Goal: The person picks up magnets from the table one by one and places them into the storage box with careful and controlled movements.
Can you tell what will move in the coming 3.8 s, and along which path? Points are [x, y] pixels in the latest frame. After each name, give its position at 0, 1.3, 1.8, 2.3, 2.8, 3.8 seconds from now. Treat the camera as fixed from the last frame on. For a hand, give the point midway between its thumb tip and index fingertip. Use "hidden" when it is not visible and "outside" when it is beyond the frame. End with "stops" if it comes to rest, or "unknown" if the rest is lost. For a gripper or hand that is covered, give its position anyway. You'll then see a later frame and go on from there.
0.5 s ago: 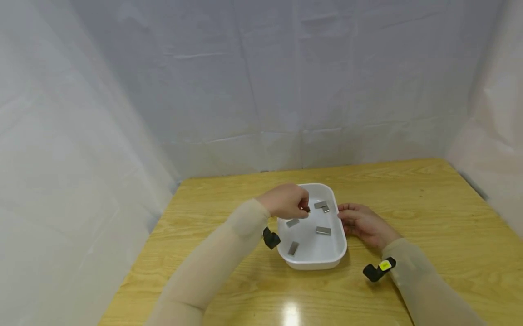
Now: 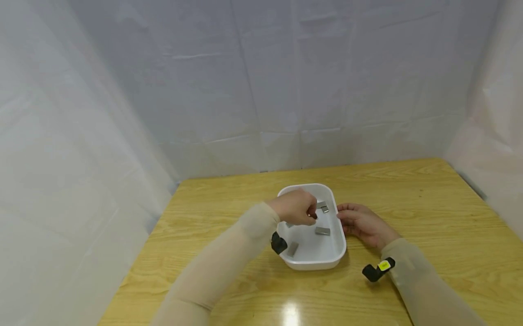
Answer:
small gray rectangular magnet: [314, 216] hidden [325, 244] [325, 247] [322, 247] hidden
left hand: [304, 217] [311, 236] [313, 240] [313, 243] [310, 243] unknown

